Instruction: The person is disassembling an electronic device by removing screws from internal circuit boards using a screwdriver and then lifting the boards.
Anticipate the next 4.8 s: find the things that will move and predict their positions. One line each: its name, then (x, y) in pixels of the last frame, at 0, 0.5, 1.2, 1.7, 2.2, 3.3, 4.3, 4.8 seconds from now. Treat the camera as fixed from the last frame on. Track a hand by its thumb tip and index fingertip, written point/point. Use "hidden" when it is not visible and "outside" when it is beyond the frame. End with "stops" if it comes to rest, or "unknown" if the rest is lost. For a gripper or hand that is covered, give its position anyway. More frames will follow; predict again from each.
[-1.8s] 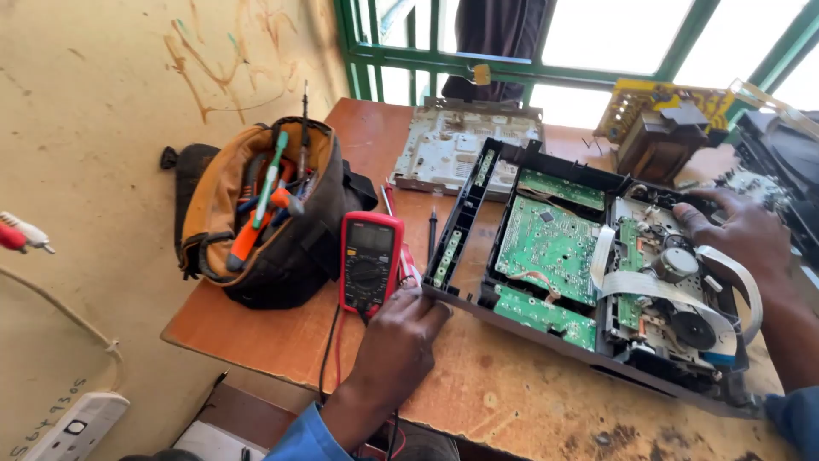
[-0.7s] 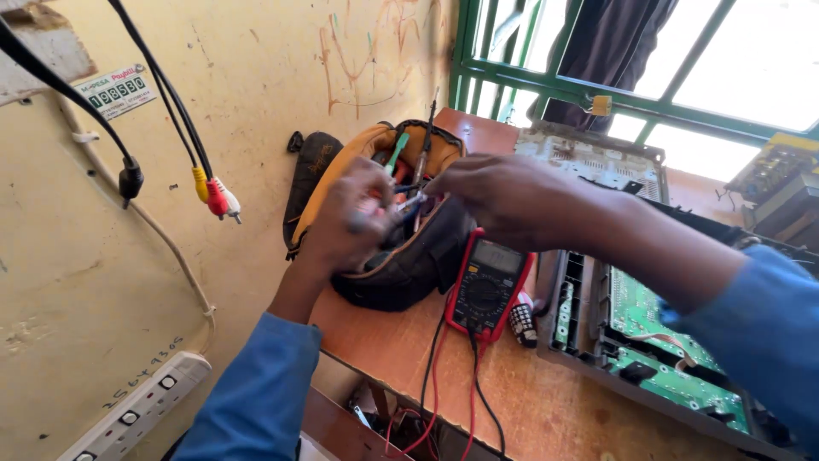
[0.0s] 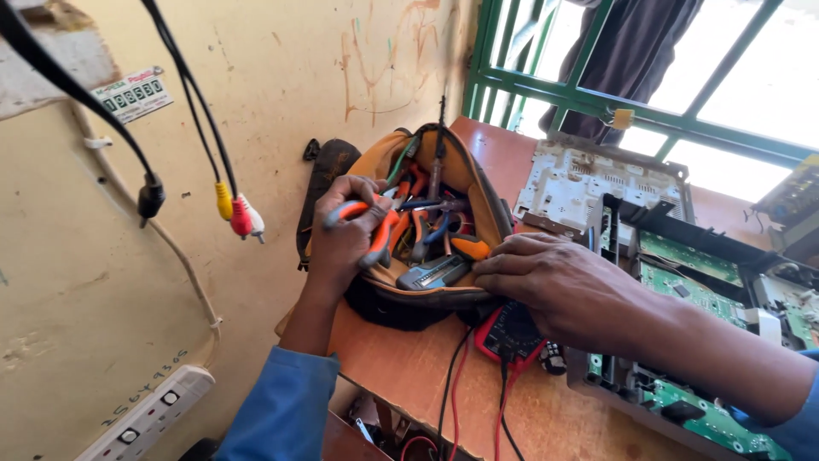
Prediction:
orange and black screwdriver: (468, 246) (630, 238) outside outside outside outside outside outside
black electronic chassis with green circuit boards: (697, 320) (697, 320) (697, 320) (706, 359) (700, 357) (718, 362) (727, 360) (722, 337)
orange and grey pliers: (371, 218) (389, 218) (403, 228) stops
left hand: (387, 200)/(373, 204) (427, 231)/(409, 201) (500, 268)/(457, 218) outside outside outside outside outside
right hand: (536, 305)/(468, 286) (463, 256)/(464, 245) outside outside outside outside outside outside

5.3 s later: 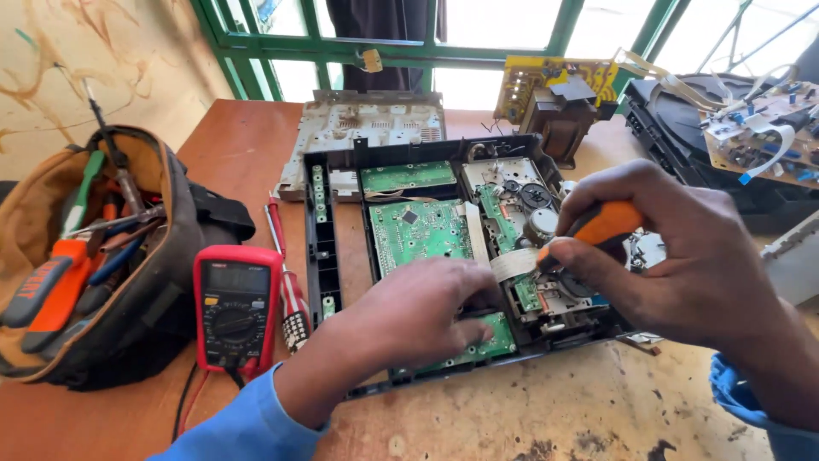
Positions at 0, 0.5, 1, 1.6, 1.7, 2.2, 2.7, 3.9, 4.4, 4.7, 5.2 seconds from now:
orange and black screwdriver: (582, 236) (554, 280) (557, 284) (550, 290) (552, 289) (551, 291) (552, 300) (541, 234) (547, 250) (538, 235) (536, 249)
black electronic chassis with green circuit boards: (461, 243) (453, 250) (452, 252) (450, 250) (449, 251) (450, 250) (450, 249) (446, 229) stops
left hand: (493, 339)/(496, 313) (484, 354)/(497, 318) (487, 353)/(495, 320) (484, 353)/(494, 322) (485, 353)/(495, 319) (486, 353)/(498, 318) (486, 351)/(496, 317) (479, 287)/(490, 288) (487, 289)/(498, 283) (485, 290)/(500, 282) (498, 296)/(490, 280)
right hand: (552, 253)/(567, 217) (529, 292)/(545, 256) (533, 291)/(551, 258) (526, 296)/(545, 262) (526, 298)/(545, 260) (526, 297)/(545, 263) (518, 330)/(530, 307) (500, 248)/(537, 232) (519, 261)/(535, 244) (497, 243)/(541, 244) (517, 273)/(525, 239)

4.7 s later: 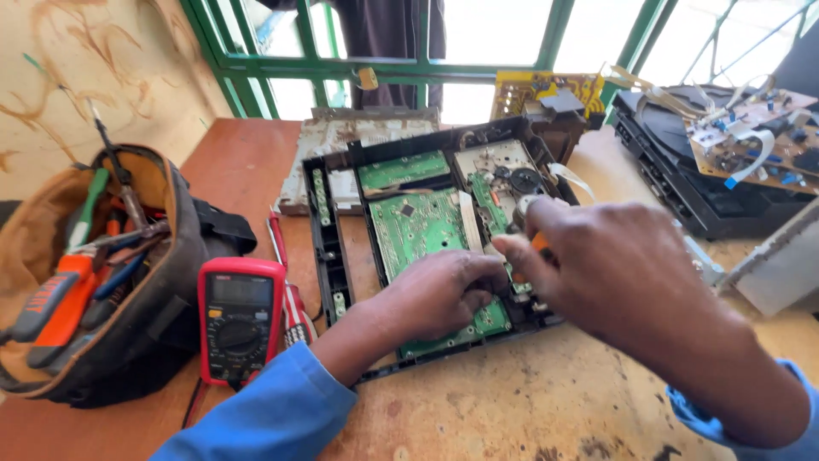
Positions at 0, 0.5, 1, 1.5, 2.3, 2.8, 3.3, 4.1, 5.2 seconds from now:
orange and black screwdriver: (537, 243) (536, 257) (538, 259) (537, 266) (690, 217) (728, 224) (775, 198) (679, 221) (546, 288)
black electronic chassis with green circuit boards: (450, 237) (448, 236) (448, 238) (450, 239) (462, 236) (471, 234) (482, 234) (482, 234) (445, 237)
left hand: (487, 300)/(501, 292) (499, 305)/(491, 290) (498, 303)/(499, 291) (503, 307)/(494, 292) (510, 302)/(495, 298) (514, 290)/(497, 287) (663, 292)/(644, 278) (509, 259)/(517, 254) (474, 337)/(485, 312)
right hand: (497, 252)/(541, 252) (518, 281)/(524, 248) (502, 293)/(520, 241) (544, 284)/(526, 269) (700, 235)/(682, 220) (747, 237)/(720, 227) (794, 215)/(762, 203) (681, 251)/(664, 221) (544, 304)/(544, 295)

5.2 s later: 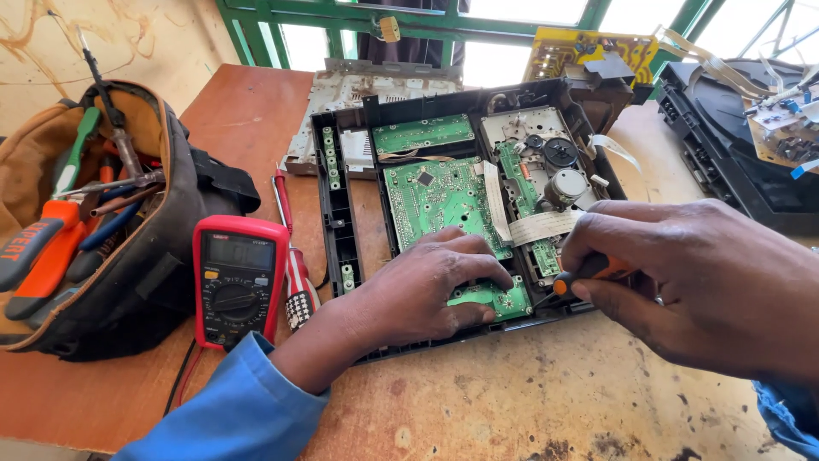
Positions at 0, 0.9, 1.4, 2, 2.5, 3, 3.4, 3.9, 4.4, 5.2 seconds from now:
orange and black screwdriver: (582, 273) (591, 272) (596, 271) (600, 275) (583, 282) (603, 268) (590, 284) (607, 274) (589, 227) (597, 238)
left hand: (492, 319)/(507, 293) (494, 318)/(512, 297) (518, 311)/(515, 303) (512, 306)/(514, 298) (520, 312)/(529, 301) (521, 309)/(536, 304) (521, 305)/(535, 307) (525, 307)/(532, 302) (561, 238)/(550, 250) (563, 236)/(546, 248)
right hand: (579, 290)/(579, 280) (584, 314)/(586, 327) (541, 293)/(603, 269) (543, 305)/(588, 259) (584, 302)/(572, 279) (564, 283)/(591, 273) (592, 306)/(591, 281) (609, 295)/(612, 271) (553, 272)/(577, 248) (584, 249)/(598, 262)

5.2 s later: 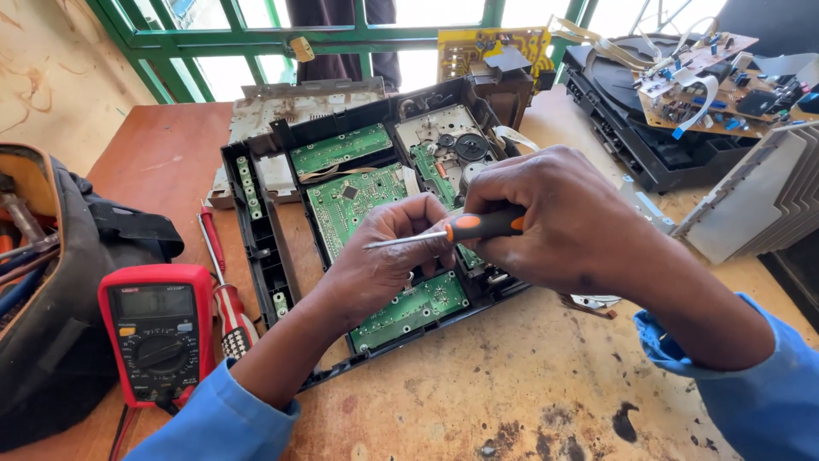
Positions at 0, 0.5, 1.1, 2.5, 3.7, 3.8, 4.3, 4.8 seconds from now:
orange and black screwdriver: (484, 225) (589, 178) (599, 116) (371, 290) (327, 289) (330, 287) (340, 278) (339, 290)
left hand: (458, 228)/(447, 242) (447, 214)/(445, 241) (403, 185)/(410, 224) (349, 157)/(381, 204) (331, 325)/(342, 296) (331, 321)/(346, 303) (338, 327)/(347, 303) (337, 325)/(347, 290)
right hand: (476, 237)/(488, 247) (585, 207)/(597, 208) (561, 161)/(556, 137) (371, 311)/(372, 287) (318, 310)/(334, 279) (287, 309)/(342, 274) (303, 295)/(351, 264) (316, 295)/(327, 291)

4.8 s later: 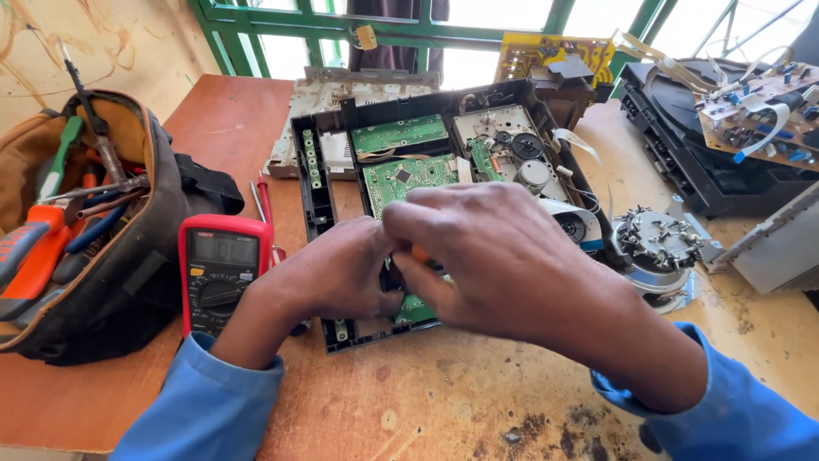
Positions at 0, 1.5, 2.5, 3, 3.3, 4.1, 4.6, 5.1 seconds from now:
orange and black screwdriver: (421, 254) (439, 250) (476, 183) (445, 226) (452, 233) (679, 189) (597, 175) (530, 201)
left hand: (393, 295)/(406, 263) (392, 289)/(414, 270) (410, 223)/(417, 209) (412, 221)/(408, 193) (423, 237)/(423, 214) (420, 251)/(424, 236) (408, 231)/(420, 223) (435, 296)/(449, 279)
right hand: (400, 255)/(409, 254) (406, 264)/(440, 246) (451, 234)/(492, 205) (432, 233)/(418, 224) (477, 240)/(464, 235) (655, 219)/(665, 209) (585, 200)/(580, 170) (519, 218)/(521, 198)

